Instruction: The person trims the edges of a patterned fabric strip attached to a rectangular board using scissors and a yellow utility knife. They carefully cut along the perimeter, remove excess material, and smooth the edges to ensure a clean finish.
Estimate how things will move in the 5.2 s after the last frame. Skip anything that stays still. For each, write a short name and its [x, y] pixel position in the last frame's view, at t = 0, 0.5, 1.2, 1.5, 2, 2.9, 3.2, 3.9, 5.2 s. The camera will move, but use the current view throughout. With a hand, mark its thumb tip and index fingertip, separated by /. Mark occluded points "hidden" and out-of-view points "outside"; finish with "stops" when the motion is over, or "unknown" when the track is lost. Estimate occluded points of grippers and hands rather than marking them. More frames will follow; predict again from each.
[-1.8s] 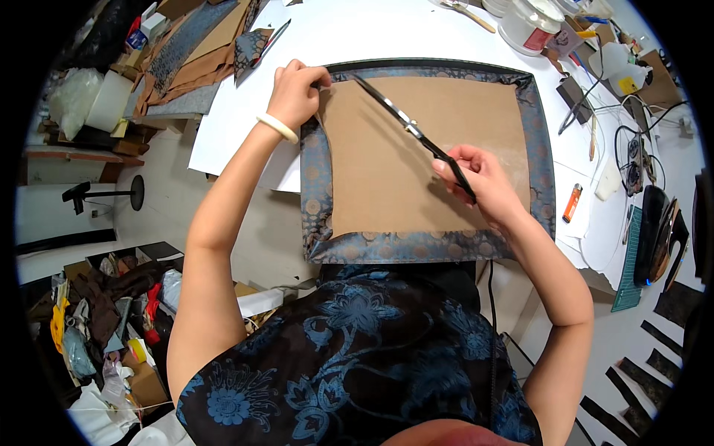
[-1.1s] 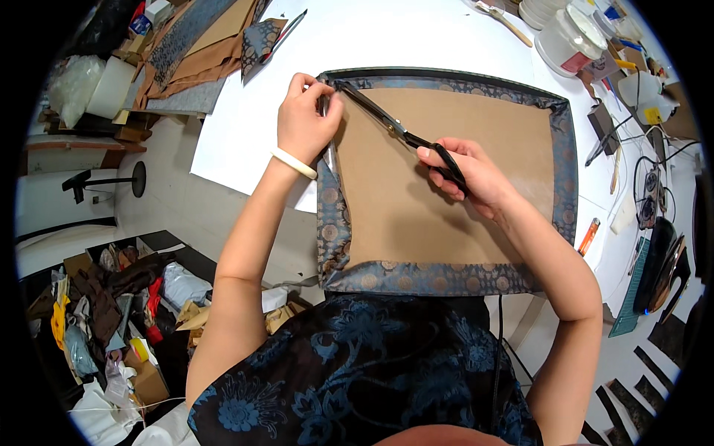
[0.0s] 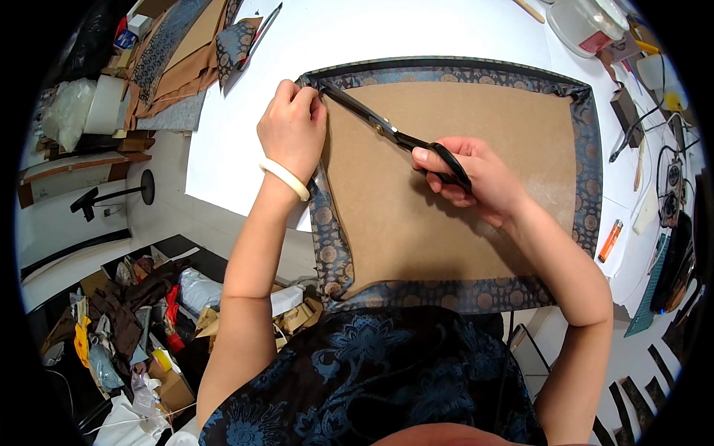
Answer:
large black tailor's scissors: [390, 132] [390, 131] [390, 133] [391, 133] [390, 134] [389, 136] [427, 156] [476, 194] [473, 194]
right hand: [414, 151]/[428, 169] [415, 149]/[428, 169] [410, 154]/[420, 170] [408, 155]/[423, 172] [404, 158]/[416, 172] [405, 165]/[417, 175] [451, 200]/[458, 200] [525, 238]/[524, 213] [326, 74]/[323, 68]

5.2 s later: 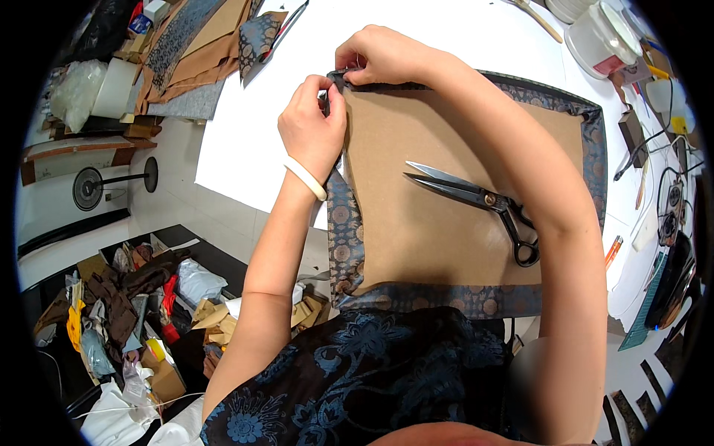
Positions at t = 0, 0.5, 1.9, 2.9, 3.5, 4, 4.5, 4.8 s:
board edged with patterned fabric: [466, 190] [465, 190] [463, 189] [466, 199] [460, 175] [423, 168] [394, 213] [387, 219]
left hand: [334, 88]/[328, 89] [327, 91]/[321, 79] [353, 158]/[322, 108] [338, 100]/[332, 85] [303, 107]/[275, 74] [337, 258]/[315, 247] [350, 287]/[306, 258] [348, 288]/[302, 256]
right hand: [349, 75]/[346, 69] [344, 79]/[347, 67] [366, 69]/[365, 50] [571, 228]/[591, 202] [615, 206]/[618, 211] outside [349, 237]/[340, 226] [335, 275]/[335, 265]

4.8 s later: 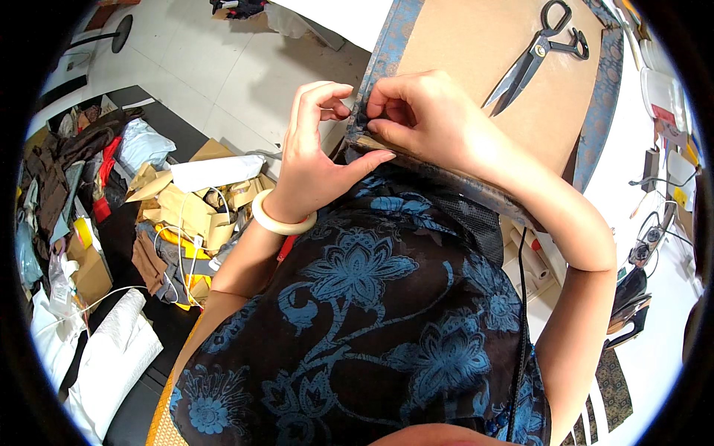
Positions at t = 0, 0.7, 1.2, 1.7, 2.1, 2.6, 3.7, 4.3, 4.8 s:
board edged with patterned fabric: [488, 89] [490, 79] [482, 76] [487, 70] [481, 70] [484, 67] [492, 61] stops
large black tailor's scissors: [540, 49] [540, 49] [540, 49] [540, 49] [535, 43] [562, 101] [488, 127] [478, 124] [478, 125]
left hand: [385, 153]/[349, 89] [379, 151]/[377, 84] [361, 121]/[370, 100] [361, 113]/[361, 106] [351, 107]/[352, 101] [356, 108]/[355, 107] [367, 101]/[365, 102] [367, 100]/[365, 101] [367, 100]/[367, 95]
right hand: [381, 129]/[384, 117] [449, 157]/[459, 131] [422, 174]/[412, 154] [440, 170]/[433, 150] [585, 34]/[562, 11] [620, 150]/[615, 118] [545, 182]/[542, 141] [540, 180]/[535, 132] [535, 179]/[528, 137]

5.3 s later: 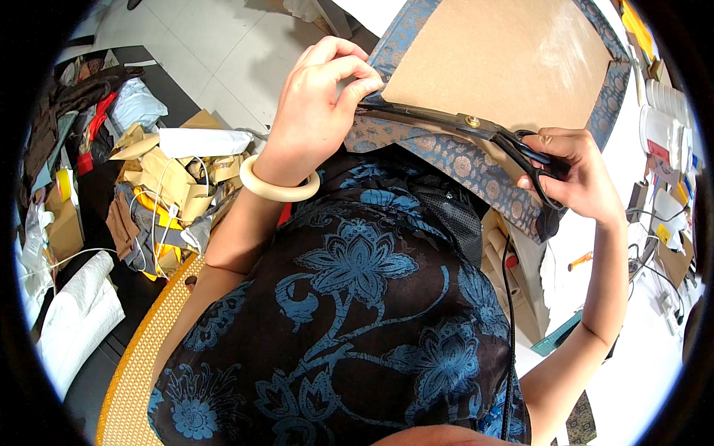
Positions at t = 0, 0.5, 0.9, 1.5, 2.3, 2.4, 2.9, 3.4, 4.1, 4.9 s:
board edged with patterned fabric: [496, 71] [494, 74] [494, 76] [493, 85] [492, 85] [496, 87] [502, 87] [502, 88] [500, 92] [492, 89]
large black tailor's scissors: [475, 124] [475, 126] [474, 127] [622, 199] [592, 204] stops
small dark fabric scrap: hidden [372, 96] [370, 91] [273, 137] hidden hidden hidden hidden hidden [293, 137]
left hand: [371, 82]/[371, 78] [370, 81]/[371, 77] [368, 81]/[369, 77] [255, 80]/[244, 59] [354, 153]/[349, 144] [359, 143]/[349, 134] [360, 130]/[353, 110] [372, 143]/[356, 113] [361, 132]/[358, 111] [385, 36]/[369, 33]
right hand: [525, 184]/[521, 148] [525, 185]/[519, 151] [521, 185]/[518, 154] [598, 226]/[608, 220] [462, 127]/[462, 113] [416, 114]/[416, 101] [389, 126]/[392, 115] [396, 117]/[378, 96] [403, 117]/[386, 97] [425, 172]/[434, 121]

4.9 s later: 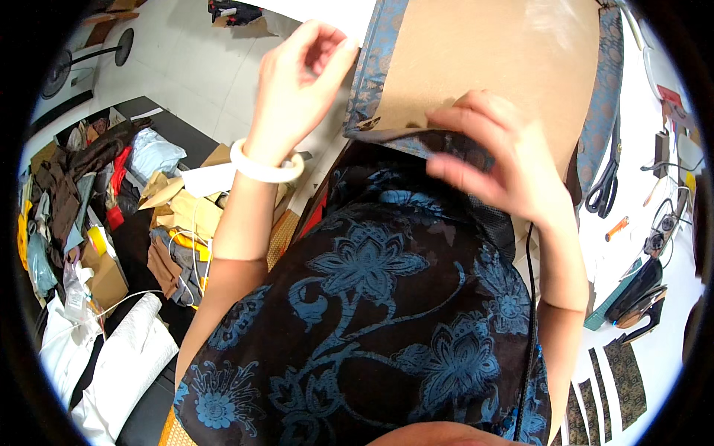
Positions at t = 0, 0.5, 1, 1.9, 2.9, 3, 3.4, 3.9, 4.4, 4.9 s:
board edged with patterned fabric: [491, 67] [485, 57] [483, 63] [503, 9] outside outside outside outside outside [489, 18]
left hand: [360, 45]/[346, 45] [381, 24]/[350, 29] [374, 53]/[356, 62] [418, 9]/outside unknown
right hand: [434, 174]/[431, 120] [409, 144]/[412, 120] [416, 176]/[402, 147] [466, 147]/[475, 125] [531, 80]/[537, 67] [540, 87]/[542, 71] [576, 107]/[566, 81] [633, 174]/[637, 159] unknown

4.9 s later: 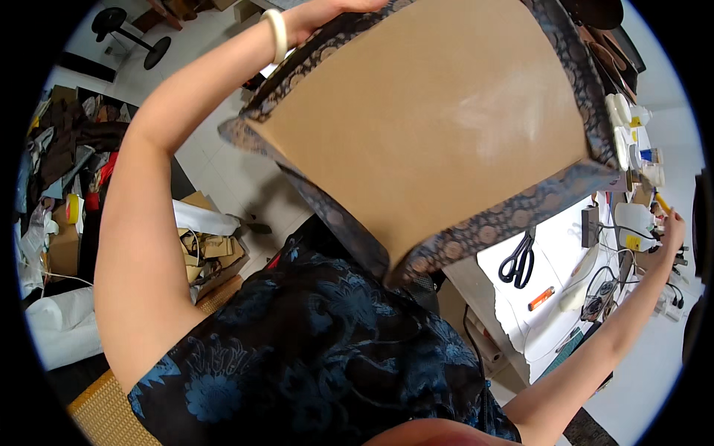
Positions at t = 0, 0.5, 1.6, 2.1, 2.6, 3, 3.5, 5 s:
board edged with patterned fabric: [430, 128] [429, 168] [415, 172] [418, 174] [424, 171] [422, 160] [412, 168] [475, 232]
large black tailor's scissors: [522, 252] [522, 252] [522, 252] [522, 252] [522, 252] [521, 269] [552, 288] [563, 294]
yellow-handled mini iron tool: [660, 201] [683, 168] [400, 83] [384, 83] [588, 208] [521, 275] [536, 321] [489, 149]
left hand: [392, 0]/[405, 21] [456, 81]/[442, 70] [318, 91]/[310, 67] [308, 91]/[308, 70] [312, 87]/[313, 77] [301, 86]/[308, 67] [324, 59]/[319, 28] [442, 140]/[448, 89]
right hand: [674, 209]/[671, 216] [690, 178]/[685, 172] [418, 82]/[430, 82] [402, 87]/[416, 92] [568, 207]/[575, 219] [503, 268]/[514, 272] [530, 314]/[534, 319] [502, 158]/[503, 170]

